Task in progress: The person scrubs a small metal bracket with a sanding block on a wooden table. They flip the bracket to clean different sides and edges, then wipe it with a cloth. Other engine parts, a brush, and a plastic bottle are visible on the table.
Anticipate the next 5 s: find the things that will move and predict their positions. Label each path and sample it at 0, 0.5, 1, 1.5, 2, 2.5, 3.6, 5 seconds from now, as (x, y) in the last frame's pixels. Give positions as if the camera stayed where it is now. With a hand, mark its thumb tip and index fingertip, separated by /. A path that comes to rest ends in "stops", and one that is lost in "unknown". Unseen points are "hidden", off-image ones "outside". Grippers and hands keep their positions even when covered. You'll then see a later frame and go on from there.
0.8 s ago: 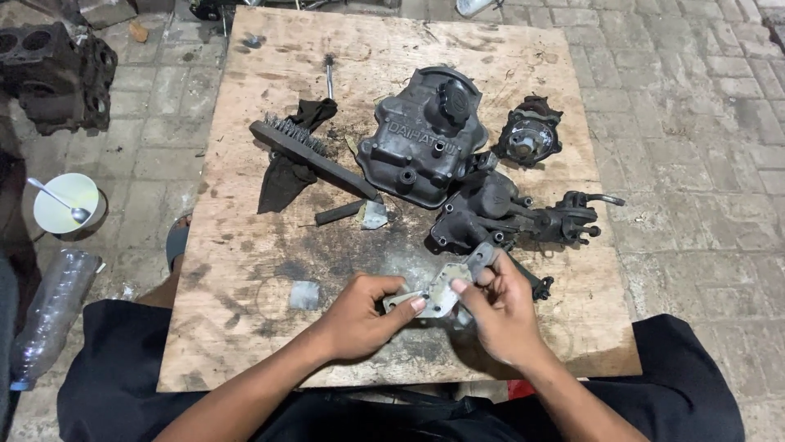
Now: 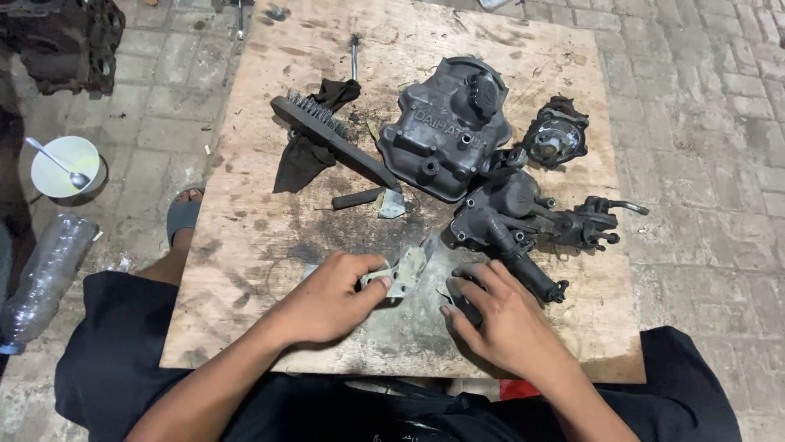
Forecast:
small metal bracket: (402, 271) (404, 276) (389, 279) (372, 283) (368, 288) (373, 293) (379, 295) (372, 295)
small gray sandpaper piece: (449, 296) (440, 261) (407, 271) (386, 270) (387, 263) hidden hidden hidden
left hand: (382, 284)/(381, 302) (383, 273)/(395, 291) (381, 276)/(376, 266) (354, 254)/(365, 293) (350, 264)/(357, 299) (353, 269)/(375, 301) (350, 273)/(359, 313) (354, 273)/(366, 313)
right hand: (451, 312)/(456, 284) (461, 263)/(453, 258) (428, 298)/(421, 277) (399, 316)/(392, 258) (381, 369)/(372, 268) (391, 402)/(375, 279) (392, 362)/(389, 269) (377, 394)/(377, 273)

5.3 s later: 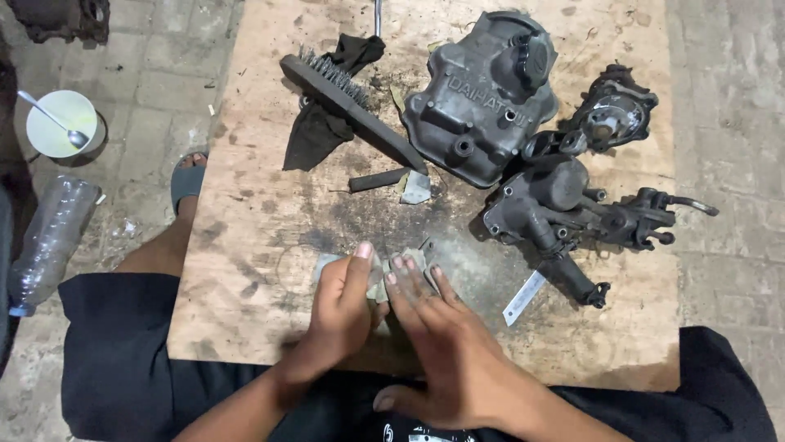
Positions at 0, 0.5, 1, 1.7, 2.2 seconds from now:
small gray sandpaper piece: (408, 262) (414, 260) (425, 245) (426, 247) (405, 260)
left hand: (362, 252)/(369, 292) (367, 253)/(384, 290) (368, 251)/(375, 295) (360, 244)/(371, 282) (354, 236)/(370, 265)
right hand: (382, 408)/(386, 285) (387, 378)/(407, 261) (412, 340)/(420, 245) (411, 312)/(424, 242) (407, 346)/(396, 263)

